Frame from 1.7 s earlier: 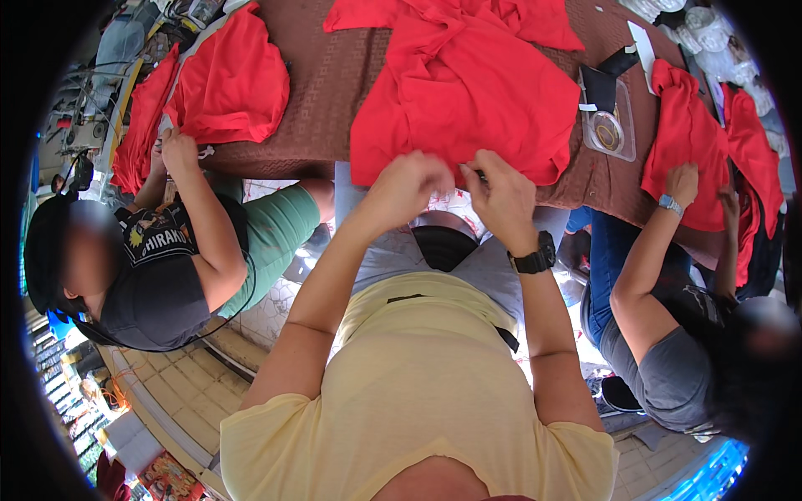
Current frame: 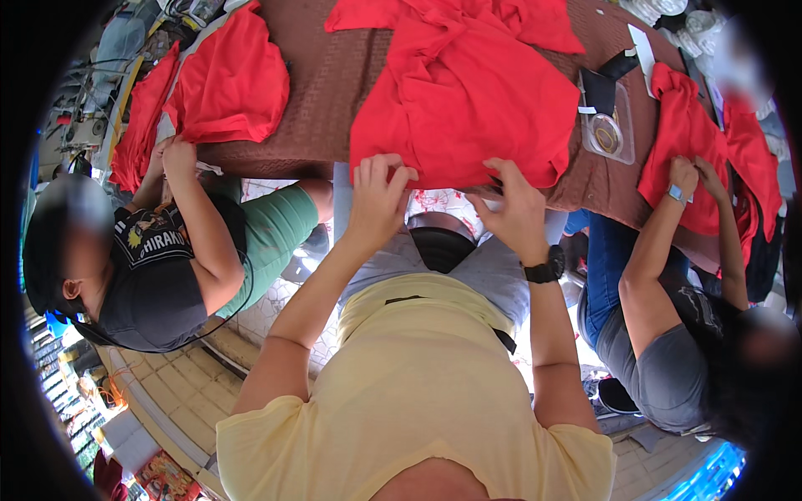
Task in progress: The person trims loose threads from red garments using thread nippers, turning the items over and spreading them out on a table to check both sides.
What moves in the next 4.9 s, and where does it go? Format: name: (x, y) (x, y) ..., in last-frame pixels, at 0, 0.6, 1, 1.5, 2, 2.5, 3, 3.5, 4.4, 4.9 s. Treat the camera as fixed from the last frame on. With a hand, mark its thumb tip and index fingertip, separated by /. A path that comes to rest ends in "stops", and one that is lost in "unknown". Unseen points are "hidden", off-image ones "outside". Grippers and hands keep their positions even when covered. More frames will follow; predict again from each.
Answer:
red T-shirt: (464, 110) (457, 102) (460, 92) (465, 91) (464, 87) (465, 88) (464, 90) (462, 87) (439, 98) (437, 103)
black thread nippers: (495, 183) (565, 157) (491, 115) (445, 110) (430, 118) (452, 112) (436, 123) hidden hidden hidden
left hand: (412, 198)/(415, 183) (360, 163)/(349, 162) (388, 112)/(389, 95) (402, 107)/(400, 102) (401, 106)/(402, 107) (406, 136)/(403, 131) (398, 119)/(396, 121) (399, 116)/(398, 117) (324, 152)/(320, 161) (307, 166)/(301, 190)
right hand: (479, 194)/(498, 162) (547, 152)/(549, 146) (468, 107)/(472, 95) (434, 116)/(445, 100) (422, 118)/(428, 115) (431, 106)/(442, 104) (427, 127)/(437, 120) (423, 126)/(430, 120) (515, 92)/(523, 72) (570, 134)/(574, 122)

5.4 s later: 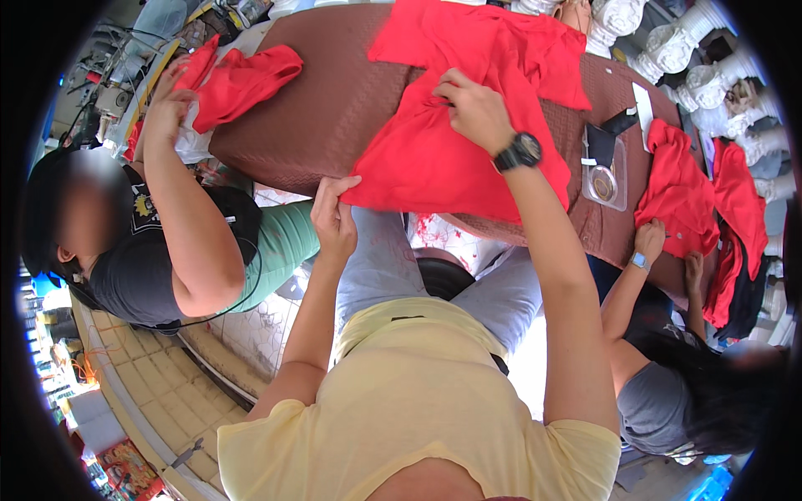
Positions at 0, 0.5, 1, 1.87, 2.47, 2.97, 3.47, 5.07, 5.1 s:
red T-shirt: (451, 144) (445, 91) (411, 123) outside outside (471, 24) (495, 6) hidden hidden
red T-shirt: hidden (488, 160) (488, 160) (488, 160) (488, 160) (488, 160) (488, 160) (491, 48) (488, 44)
left hand: (345, 193)/(356, 179) (277, 116)/(292, 104) (321, 179)/(337, 166) unknown
right hand: (455, 104)/(443, 94) outside unknown

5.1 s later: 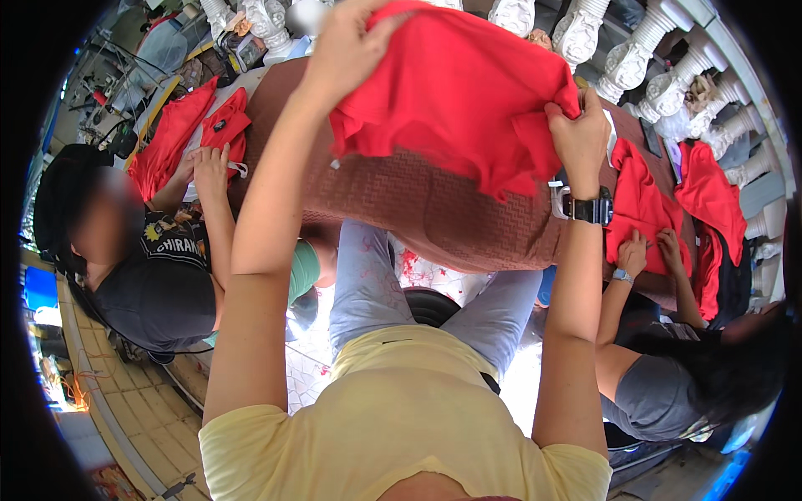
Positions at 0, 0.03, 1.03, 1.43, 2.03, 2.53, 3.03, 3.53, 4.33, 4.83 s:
red T-shirt: (457, 94) (455, 91) (450, 149) (448, 173) (451, 177) (450, 171) stops
black thread nippers: hidden hidden (606, 92) (534, 226) (536, 234) (516, 226) (512, 235) (505, 232) (515, 230) (495, 246)
left hand: (402, 24)/(409, 9) (398, 15)/outside (370, 15)/(360, 17) (448, 223)/(450, 204) (483, 239)/(491, 204) (488, 226)/(482, 212) (485, 226)/(480, 223) (476, 215)/(474, 215) stops
right hand: (548, 105)/(567, 104) (554, 107)/(569, 106) (576, 85)/(577, 93) (519, 222)/(526, 225) (516, 220)/(515, 223) (500, 212)/(502, 218) (496, 223)/(510, 203) (488, 224)/(489, 217) (500, 217)/(507, 202) (489, 229)/(478, 225)

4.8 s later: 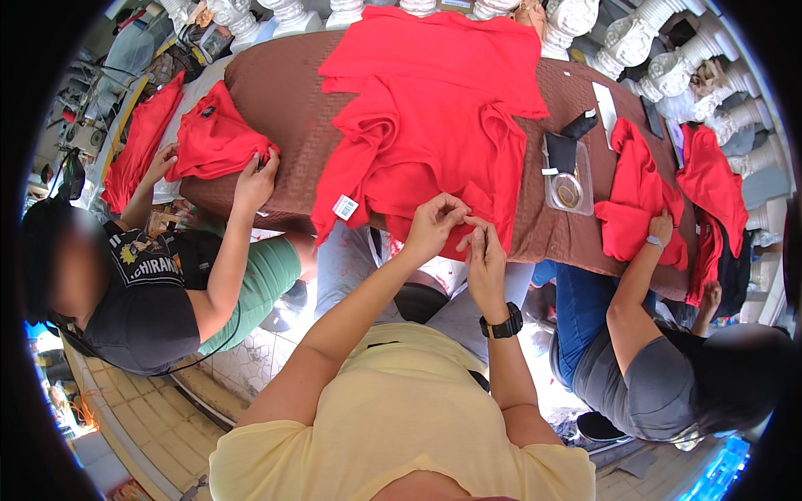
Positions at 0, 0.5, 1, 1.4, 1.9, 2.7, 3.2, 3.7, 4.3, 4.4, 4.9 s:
black thread nippers: (484, 244) (483, 243) (479, 252) (471, 249) (472, 240) (511, 230) (500, 230) (498, 232) (474, 241) stops
left hand: (461, 209)/(464, 210) (463, 211)/(466, 212) (462, 215)/(465, 214) (462, 216)/(466, 216) (463, 220)/(464, 221) (481, 231)/(475, 213) (467, 214)/(467, 212) (468, 217)/(466, 212) (465, 213)/(466, 213) (467, 217)/(468, 218) (469, 220)/(471, 216)
right hand: (477, 227)/(464, 221) (472, 231)/(464, 230) (486, 232)/(469, 244) (481, 234)/(463, 249) (477, 224)/(466, 243) (490, 218)/(485, 217) (484, 217)/(478, 224) (482, 217)/(479, 224) (481, 227)/(463, 244) (481, 223)/(466, 242) (478, 218)/(469, 239)

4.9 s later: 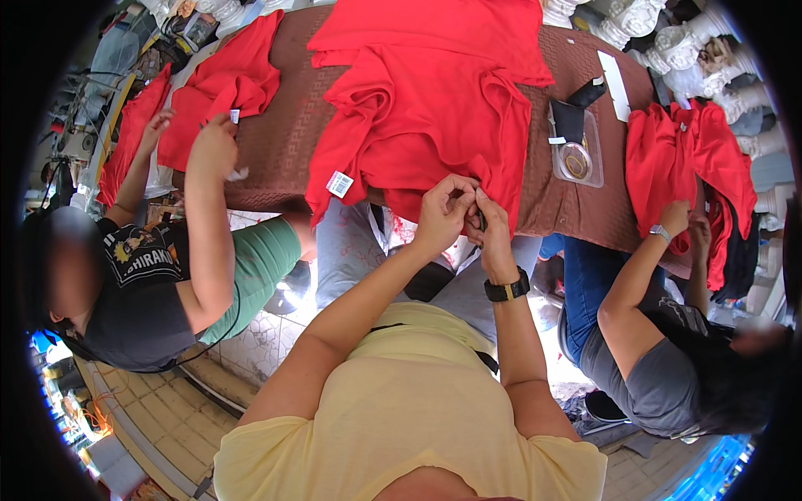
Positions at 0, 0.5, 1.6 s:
black thread nippers: (480, 217) (506, 207) (508, 208)
left hand: (473, 193)/(475, 189) (479, 189)/(468, 174) (458, 180)/(459, 184)
right hand: (483, 191)/(474, 213) (484, 200)/(489, 206) (483, 200)/(483, 190)

